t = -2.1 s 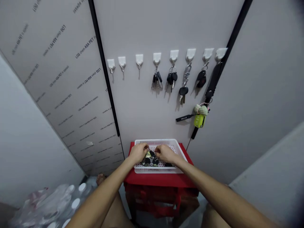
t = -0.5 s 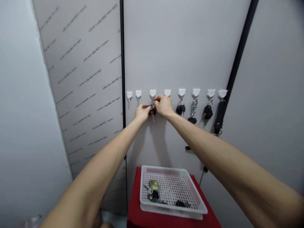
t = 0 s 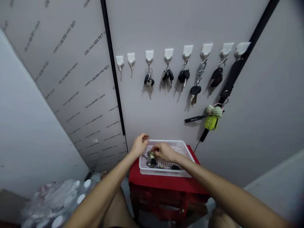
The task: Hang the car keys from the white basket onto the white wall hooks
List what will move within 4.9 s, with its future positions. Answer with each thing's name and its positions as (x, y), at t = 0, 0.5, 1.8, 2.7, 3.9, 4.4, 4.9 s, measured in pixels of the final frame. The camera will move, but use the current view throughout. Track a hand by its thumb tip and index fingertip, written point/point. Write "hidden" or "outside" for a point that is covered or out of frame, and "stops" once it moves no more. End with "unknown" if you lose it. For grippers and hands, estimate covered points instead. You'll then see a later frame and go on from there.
key bunch with oval brass fob: (152, 159) (150, 159) (131, 89) stops
small black key on a ring: (176, 167) (176, 167) (176, 167) (173, 167) (118, 76) (121, 77) (121, 77)
left hand: (147, 139)/(149, 136) (148, 146)/(152, 145) (130, 75)/(131, 79) (166, 167)/(168, 164) (118, 80)/(120, 84) (124, 106)/(127, 106) (147, 100)/(145, 97)
right hand: (157, 151)/(151, 152) (155, 158)/(153, 160) (135, 70)/(130, 68) (172, 163)/(169, 165) (119, 69)/(116, 68) unknown

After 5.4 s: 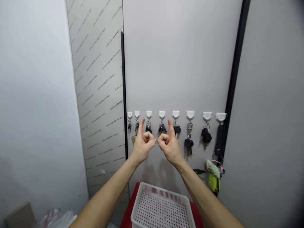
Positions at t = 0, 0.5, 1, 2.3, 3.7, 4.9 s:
bunch of round black-headed keys: (149, 128) (149, 128) (149, 126) (146, 122) (154, 210) (154, 210)
key bunch with oval brass fob: (136, 133) (136, 133) (134, 133) (128, 131) (123, 121) (118, 120)
small black key on a ring: (129, 127) (129, 127) (129, 127) (129, 127) (129, 127) (129, 119)
left hand: (157, 139)/(143, 120) (132, 137)/(128, 129) (130, 130)/(131, 127) (129, 126)/(128, 127) (128, 115)/(126, 117) (121, 113)/(123, 115)
right hand: (159, 140)/(169, 121) (145, 133)/(149, 128) (149, 123)/(149, 124) (150, 115)/(149, 118) (148, 181)/(145, 184) (131, 126)/(128, 117)

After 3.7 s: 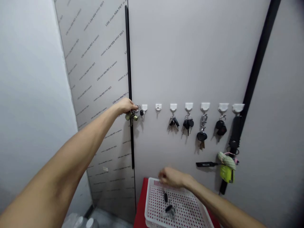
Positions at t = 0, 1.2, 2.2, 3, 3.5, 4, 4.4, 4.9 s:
key bunch with oval brass fob: (132, 115) (126, 115) (127, 114) (163, 207) (160, 214) stops
small black key on a ring: (142, 113) (136, 114) (132, 109) (169, 202) hidden hidden hidden hidden
bunch of slim black keys: (174, 123) (174, 123) (174, 123) (174, 123) (174, 123) (172, 119) (182, 114) (179, 204)
bunch of wide black-headed keys: (188, 124) (188, 124) (188, 124) (186, 124) (193, 118) (191, 111) (192, 122) (186, 201)
left hand: (138, 109)/(135, 111) (127, 107)/(130, 109) (128, 107)/(129, 109) (161, 198)/(167, 199) (176, 130)/(169, 123) (169, 111)/(170, 115) (184, 103)/(184, 106) (178, 193)/(180, 200)
right hand: (163, 179)/(159, 182) (140, 121)/(135, 112) (139, 122)/(134, 115) (188, 122)/(189, 120) (199, 112)/(195, 114) (192, 103)/(188, 104) (194, 112)/(188, 114) (191, 195)/(183, 197)

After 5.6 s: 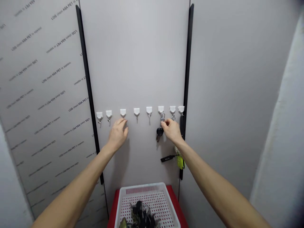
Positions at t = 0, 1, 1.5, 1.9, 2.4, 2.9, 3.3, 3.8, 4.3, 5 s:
keys on a silver clip: (161, 129) (138, 209) hidden hidden hidden hidden hidden hidden hidden (134, 201)
black car key with fob: hidden (175, 119) (158, 195) (153, 201) (153, 201) hidden hidden hidden hidden hidden
black strap keychain with neon tag: (180, 157) (180, 157) (180, 157) (181, 152) (165, 177) (152, 196) stops
left hand: (126, 127)/(128, 121) (131, 217)/(136, 202) unknown
right hand: (162, 121)/(162, 126) (178, 112)/(177, 114) (159, 183)/(159, 186) (184, 127)/(183, 130) (167, 154)/(167, 157) (163, 187)/(161, 188) (170, 131)/(170, 148) (150, 162)/(156, 173) (150, 212)/(148, 210) (137, 200)/(133, 194)

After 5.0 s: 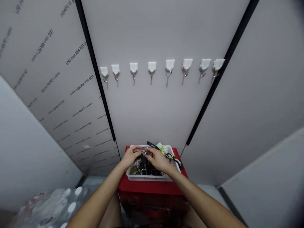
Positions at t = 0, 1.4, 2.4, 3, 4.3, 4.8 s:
key bunch with oval brass fob: (134, 170) (134, 170) (134, 170) (139, 167) (129, 131) (118, 97)
keys on a silver clip: (144, 156) (108, 97) (109, 100) stops
left hand: (142, 154)/(143, 150) (100, 85)/(103, 88) (136, 167)/(138, 162) (135, 164)/(139, 165) (127, 122)/(132, 125) (111, 81)/(115, 88)
right hand: (147, 156)/(143, 151) (104, 90)/(99, 83) (149, 171)/(144, 166) (145, 170)/(142, 166) (128, 118)/(127, 121) (116, 80)/(113, 77)

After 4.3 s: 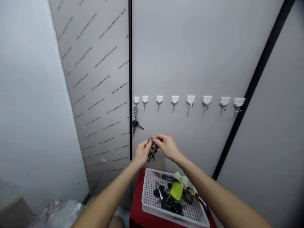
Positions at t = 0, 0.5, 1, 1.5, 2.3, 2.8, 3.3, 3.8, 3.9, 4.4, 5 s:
key bunch with oval brass fob: (151, 152) (144, 120) stops
bunch of slim black keys: hidden hidden hidden hidden hidden hidden (163, 187) (158, 172) (157, 170) (160, 140) (159, 110)
left hand: (151, 143)/(154, 146) (142, 108)/(144, 113) (143, 107)/(144, 112) (146, 153)/(146, 149) (166, 207)/(168, 200) (166, 200)/(167, 202) (163, 179)/(163, 180) (158, 165)/(157, 167) (159, 163)/(157, 165) (162, 132)/(163, 133) (157, 106)/(158, 106)
right hand: (153, 140)/(151, 142) (147, 108)/(144, 105) (147, 107)/(144, 105) (161, 154)/(157, 153) (173, 200)/(170, 198) (174, 199)/(173, 202) (171, 191)/(167, 184) (162, 178)/(160, 170) (161, 174)/(159, 170) (162, 133)/(162, 136) (161, 107)/(159, 108)

